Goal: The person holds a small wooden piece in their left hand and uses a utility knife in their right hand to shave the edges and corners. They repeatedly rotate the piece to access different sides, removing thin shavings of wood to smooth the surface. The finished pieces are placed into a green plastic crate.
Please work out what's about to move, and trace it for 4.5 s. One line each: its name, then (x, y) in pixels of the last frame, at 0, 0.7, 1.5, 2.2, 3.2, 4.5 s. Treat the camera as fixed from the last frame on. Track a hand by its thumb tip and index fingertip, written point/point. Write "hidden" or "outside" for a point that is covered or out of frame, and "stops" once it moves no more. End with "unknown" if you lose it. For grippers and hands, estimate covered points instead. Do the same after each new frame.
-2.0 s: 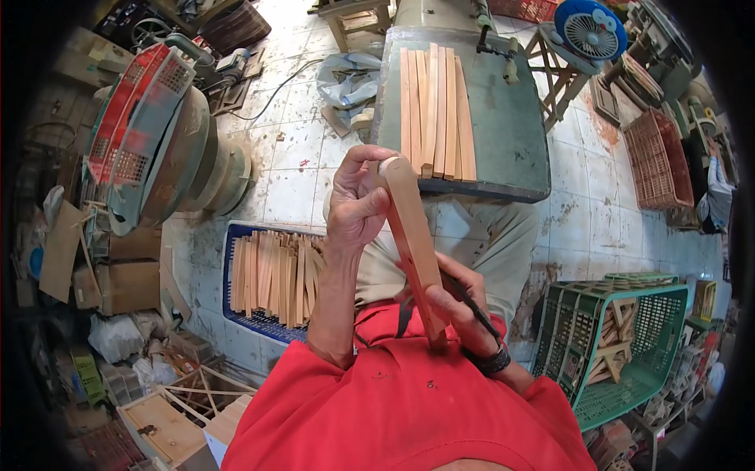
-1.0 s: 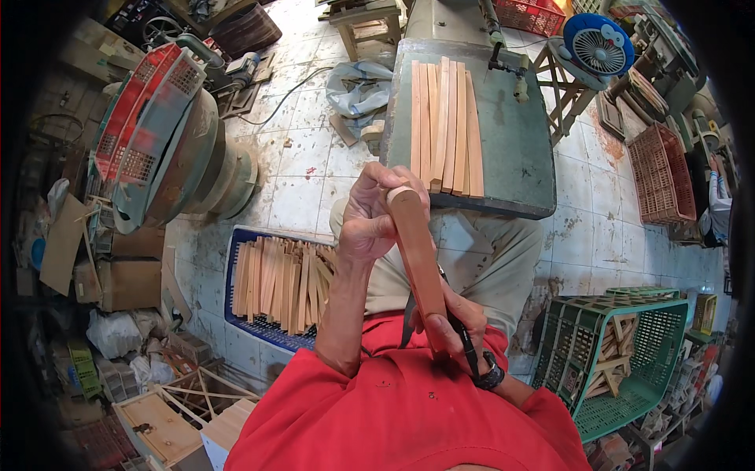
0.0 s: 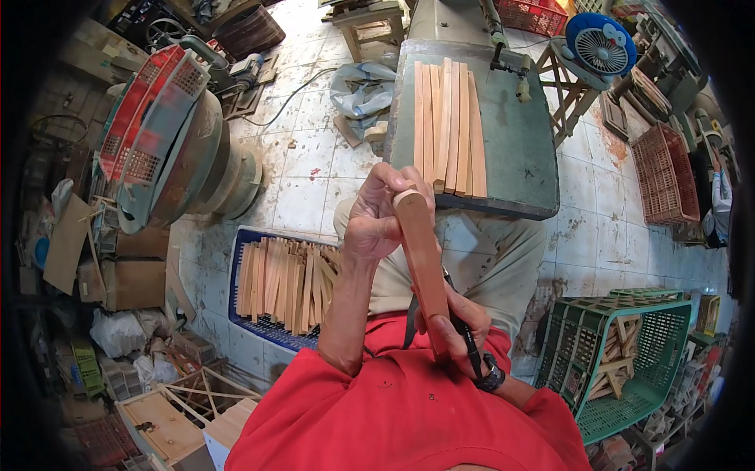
black pen: (468, 339) (473, 332) (586, 249) (505, 130) (530, 199) (474, 317)
wooden template with rounded end: (425, 271) (435, 259) (439, 251) (430, 282) (428, 266) (477, 250)
thin wooden slat: hidden (419, 219) (428, 218) (419, 271) (420, 233) (468, 239)
left hand: (394, 230)/(398, 176) (425, 223)/(424, 173) (453, 228)/(443, 192) (459, 235)/(446, 218) (442, 235)/(443, 197) (469, 191)/(451, 167)
right hand: (432, 318)/(433, 275) (440, 308)/(443, 267) (558, 233)/(538, 188) (437, 197)/(474, 189) (449, 194)/(451, 183) (468, 268)/(486, 249)

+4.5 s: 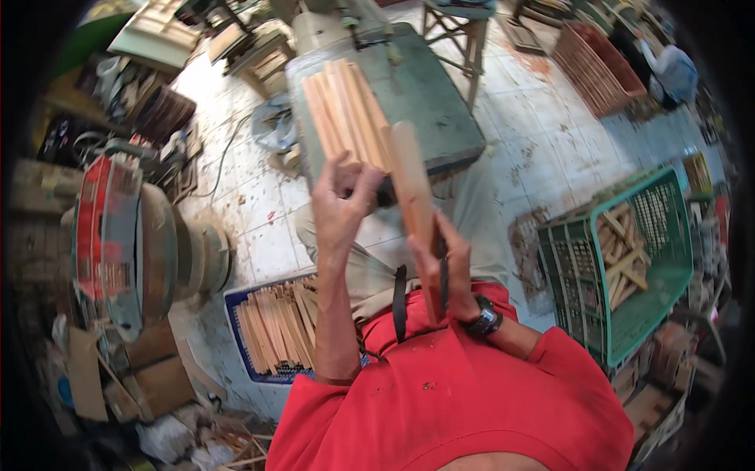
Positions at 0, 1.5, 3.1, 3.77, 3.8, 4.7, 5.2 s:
black pen: (444, 280) (434, 270) (436, 292) (442, 305) (442, 304) (453, 269) (450, 271)
wooden template with rounded end: (416, 218) (389, 187) (386, 234) (391, 244) stops
thin wooden slat: hidden (343, 155) (362, 222) (373, 242) stops
left hand: (374, 169)/(355, 156) (370, 193)/(342, 169) (355, 192)/(321, 142) (362, 203)/(340, 160) (362, 203)/(340, 162) (364, 203)/(338, 166) (364, 209)/(337, 170)
right hand: (415, 238)/(426, 213) (395, 243)/(405, 204) (394, 271)/(394, 230) (392, 278)/(391, 249) (392, 278)/(391, 249) (414, 260)/(382, 262) (416, 264)/(390, 271)

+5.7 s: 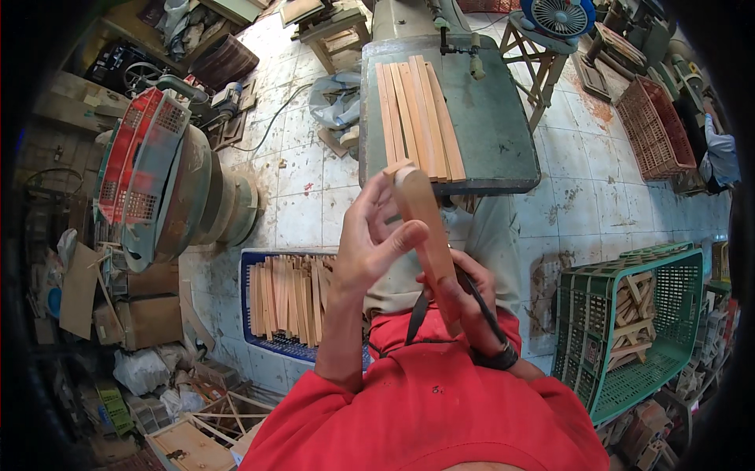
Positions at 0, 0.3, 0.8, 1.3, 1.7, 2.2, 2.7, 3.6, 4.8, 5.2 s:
black pen: (484, 309) (473, 314) (559, 229) (538, 193) (539, 206) (521, 161) (496, 149) (440, 288) (494, 286) (463, 312)
wooden template with rounded end: (433, 247) (430, 245) (439, 259) (440, 262) (440, 263) (452, 267) (449, 271) (423, 217) (475, 210) (436, 242)
thin wooden slat: (414, 224) (413, 213) (431, 227) (434, 230) (433, 235) (440, 260) (438, 265) (406, 219) (427, 217) (420, 241)
left hand: (421, 222)/(403, 163) (434, 207)/(427, 183) (449, 225)/(445, 200) (451, 226)/(449, 195) (451, 225)/(451, 196) (464, 212)/(450, 210) (466, 213)/(449, 210) (425, 172)/(421, 163) (402, 149)/(396, 111) (417, 193)/(410, 149)
right hand: (440, 278)/(432, 255) (432, 283)/(433, 254) (501, 202)/(490, 178) (458, 186)/(455, 180) (465, 190)/(463, 189) (449, 179)/(450, 170) (432, 187)/(459, 183) (419, 255)/(439, 214) (465, 242)/(471, 214) (422, 269)/(432, 245)

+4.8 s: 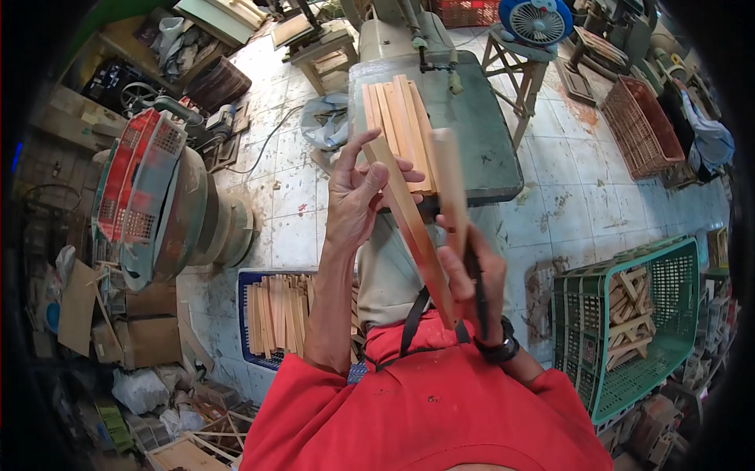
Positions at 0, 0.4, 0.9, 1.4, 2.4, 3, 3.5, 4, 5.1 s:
black pen: (478, 288) (451, 316) (453, 323) (456, 321) (454, 321) (454, 316) (454, 317) (454, 316) (458, 308)
wooden template with rounded end: (455, 218) (420, 249) (417, 257) (415, 259) (393, 275) (394, 270) (395, 272) (396, 272) (405, 258)
thin wooden slat: (409, 226) (405, 249) (403, 254) (402, 256) (378, 266) (378, 254) (378, 250) (379, 249) (389, 231)
left hand: (382, 164)/(377, 129) (399, 204)/(391, 163) (398, 219)/(387, 172) (397, 221)/(386, 176) (356, 250)/(356, 204) (351, 227)/(347, 167) (353, 228)/(347, 156) (358, 229)/(355, 155) (403, 222)/(395, 197)
right hand: (447, 248)/(452, 221) (408, 277)/(418, 254) (410, 284)/(411, 262) (408, 287)/(409, 264) (407, 310)/(395, 290) (404, 302)/(395, 282) (405, 303)/(395, 283) (404, 301)/(396, 281) (409, 287)/(404, 262)

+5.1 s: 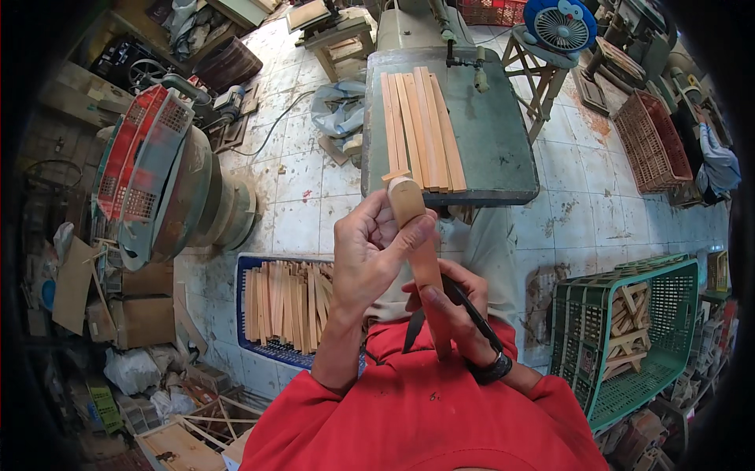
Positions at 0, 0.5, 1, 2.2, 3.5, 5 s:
black pen: (472, 313) (561, 221) (546, 203) (530, 170) (448, 294) hidden
wooden template with rounded end: (422, 259) (434, 243) (435, 251) (420, 256) (432, 231) (658, 363)
thin wooden slat: (407, 230) (425, 215) (430, 226) (409, 247) (416, 236) (625, 370)
left hand: (426, 222)/(416, 194) (448, 212)/(438, 177) (453, 215)/(447, 181) (445, 214)/(431, 188) (434, 184)/(430, 175) (395, 115)/(394, 120)
right hand: (424, 289)/(419, 262) (498, 190)/(491, 173) (469, 179)/(464, 167) (450, 183)/(447, 167) (425, 266)/(444, 231) (648, 353)/(646, 359)

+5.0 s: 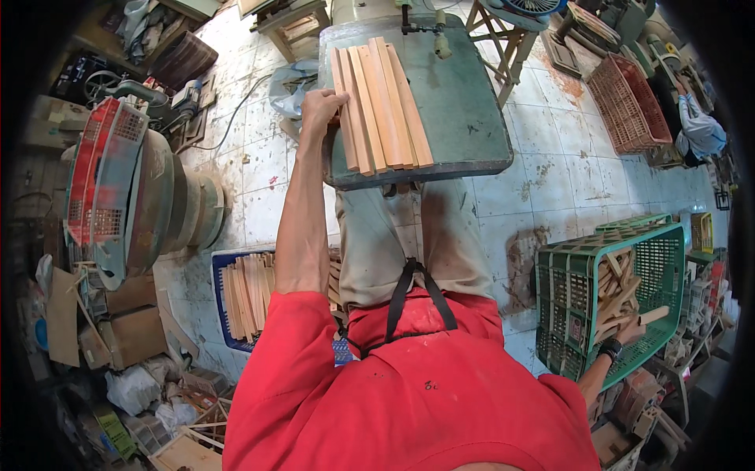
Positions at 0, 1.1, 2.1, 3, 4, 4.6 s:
black pen: hidden (446, 306) (421, 323) (434, 311) (438, 308) (498, 227)
wooden template with rounded end: (646, 318) (410, 232) (385, 243) (375, 253) (383, 243) (392, 257)
thin wooden slat: (343, 108) (377, 203) (368, 252) (355, 255) (365, 220) (372, 233)
left hand: (343, 93)/(343, 98) (377, 180)/(353, 116) (361, 226)/(343, 166) (338, 219)/(335, 177) (386, 221)/(365, 182) (393, 226)/(376, 192)
right hand: (636, 308)/(634, 314) (411, 271)/(421, 234) (389, 286)/(396, 249) (388, 291)/(385, 248) (394, 286)/(394, 246) (455, 208)/(434, 187)

